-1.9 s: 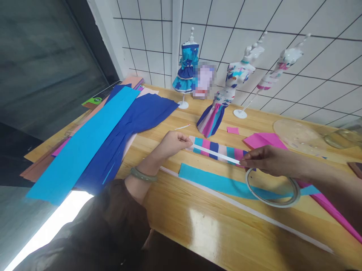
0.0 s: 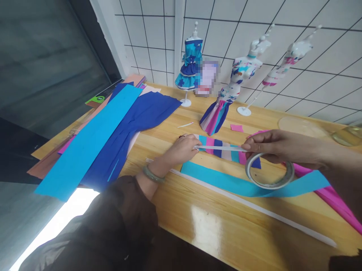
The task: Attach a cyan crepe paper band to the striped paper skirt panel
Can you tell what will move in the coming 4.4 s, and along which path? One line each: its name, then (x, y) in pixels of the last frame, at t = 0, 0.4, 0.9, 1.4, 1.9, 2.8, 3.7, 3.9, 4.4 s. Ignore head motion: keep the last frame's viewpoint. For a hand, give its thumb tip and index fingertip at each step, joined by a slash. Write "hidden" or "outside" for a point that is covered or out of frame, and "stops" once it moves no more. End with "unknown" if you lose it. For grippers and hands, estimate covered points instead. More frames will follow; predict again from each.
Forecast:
roll of white double-sided tape: (270, 169) (261, 162) (261, 161) (295, 188) (295, 198) (301, 192) (261, 175) (260, 176) (264, 177)
left hand: (197, 150)/(202, 147) (198, 148)/(200, 147) (195, 148)/(199, 149) (190, 143)/(190, 144) (205, 142)/(205, 149) (213, 149)/(209, 156) (191, 142)/(185, 146) (190, 143)/(184, 147) (188, 143)/(184, 147)
right hand: (243, 150)/(246, 158) (228, 143)/(232, 152) (228, 149)/(235, 150) (282, 155)/(278, 163) (286, 164)/(283, 171) (300, 160)/(293, 168) unknown

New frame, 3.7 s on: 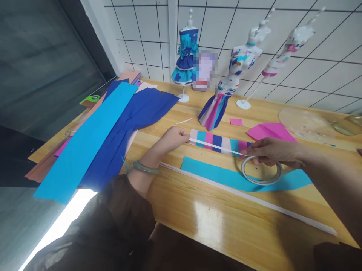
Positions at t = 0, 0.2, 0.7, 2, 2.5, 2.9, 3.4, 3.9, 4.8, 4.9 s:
roll of white double-sided tape: (261, 169) (261, 170) (265, 170) (272, 168) (272, 169) (271, 169) (269, 170) (267, 170) (264, 170) (264, 170)

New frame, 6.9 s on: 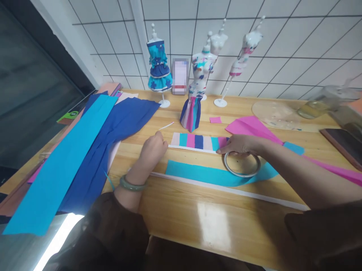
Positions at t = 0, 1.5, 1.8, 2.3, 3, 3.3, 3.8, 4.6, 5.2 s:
roll of white double-sided tape: (242, 163) (259, 161) (269, 160) (270, 163) (267, 163) (267, 163) (268, 164) (269, 166) (264, 173)
left hand: (164, 142)/(162, 141) (218, 153)/(218, 151) (217, 153)/(217, 151) (216, 153)/(217, 150) (217, 153)/(217, 151) (217, 152)/(217, 151) (219, 150)/(214, 146) (222, 150)/(215, 143) (225, 152)/(215, 143)

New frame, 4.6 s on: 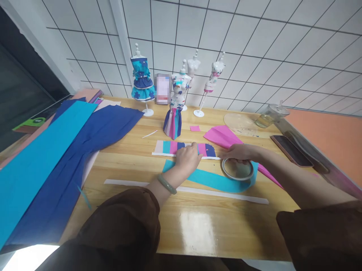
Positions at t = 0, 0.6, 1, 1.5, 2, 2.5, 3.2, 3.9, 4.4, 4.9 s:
left hand: (201, 156)/(195, 150) (204, 157)/(195, 149) (203, 157)/(195, 150) (198, 158)/(198, 153) (152, 149)/(152, 151) (150, 153)/(151, 155) (150, 153)/(151, 156) (153, 153)/(154, 157) (152, 151)/(156, 150) (155, 152)/(160, 145)
right hand: (218, 157)/(232, 161) (211, 155)/(221, 156) (214, 155)/(222, 155) (216, 155)/(222, 156) (217, 155)/(220, 155) (186, 164)/(184, 163) (160, 158)/(156, 158) (159, 158)/(157, 155) (156, 155)/(158, 157) (160, 153)/(159, 157)

